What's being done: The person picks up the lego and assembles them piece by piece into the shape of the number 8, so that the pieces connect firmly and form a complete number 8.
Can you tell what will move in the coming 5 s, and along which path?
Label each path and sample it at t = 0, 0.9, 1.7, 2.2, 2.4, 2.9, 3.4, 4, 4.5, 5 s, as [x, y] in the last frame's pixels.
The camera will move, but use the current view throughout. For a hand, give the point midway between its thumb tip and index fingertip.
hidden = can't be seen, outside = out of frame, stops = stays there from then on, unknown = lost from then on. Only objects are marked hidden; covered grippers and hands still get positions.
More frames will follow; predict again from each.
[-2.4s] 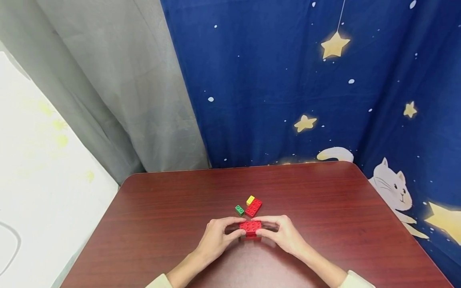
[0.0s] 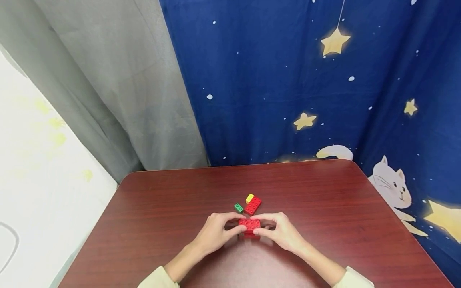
small yellow lego brick: [249, 198] [249, 198] [250, 198] [249, 197] [248, 198] [247, 196] [246, 203] [242, 215] [240, 221] [240, 221]
left hand: [243, 224] [241, 191] [247, 198] [246, 197] [245, 196] [244, 195] [242, 203] [238, 213] [238, 220] [238, 222]

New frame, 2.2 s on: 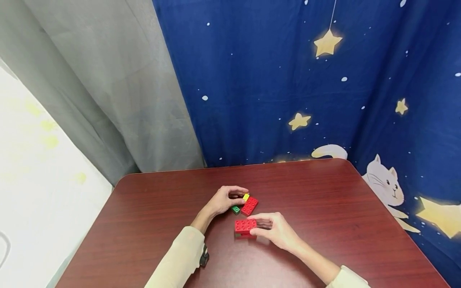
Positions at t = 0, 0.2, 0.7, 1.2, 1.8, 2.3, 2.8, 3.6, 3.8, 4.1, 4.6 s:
small yellow lego brick: [246, 198] [244, 198] [243, 196] [242, 203] [238, 215] [236, 221] stops
left hand: [242, 198] [241, 197] [240, 195] [238, 203] [234, 214] [234, 221] [234, 222] stops

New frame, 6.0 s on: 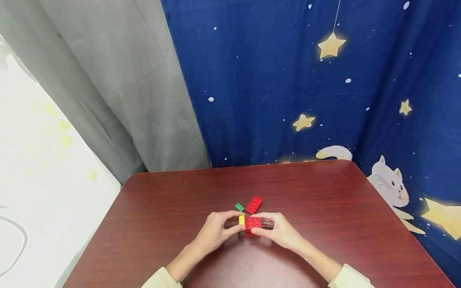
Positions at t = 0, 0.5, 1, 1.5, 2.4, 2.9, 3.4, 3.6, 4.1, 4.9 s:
small green lego brick: [240, 207] [240, 207] [240, 207] [240, 207] [242, 206] [250, 203] [255, 210] [257, 215] [257, 219] [257, 220]
large red lego brick: [254, 206] [254, 203] [255, 195] stops
right hand: [247, 225] [246, 214] [242, 208] [236, 206] [237, 207] [245, 204] [250, 213] [251, 216] [251, 220] [251, 223]

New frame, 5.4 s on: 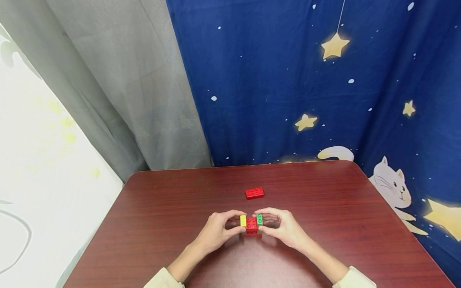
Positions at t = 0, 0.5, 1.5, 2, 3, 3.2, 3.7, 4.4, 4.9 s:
left hand: [243, 224] [242, 221] [242, 223] [243, 224] [243, 223] [243, 223] [243, 224] [239, 202] [240, 193]

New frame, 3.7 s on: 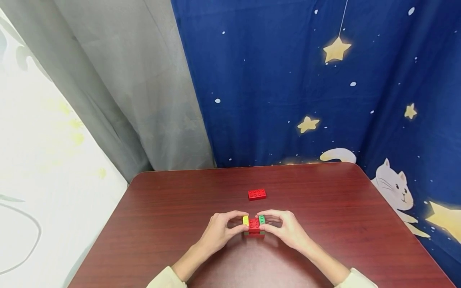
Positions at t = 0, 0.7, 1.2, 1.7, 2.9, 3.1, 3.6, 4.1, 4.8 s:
left hand: [245, 223] [242, 202] [242, 193] [245, 192] [247, 194] [248, 195] [246, 196] [243, 195] [241, 198]

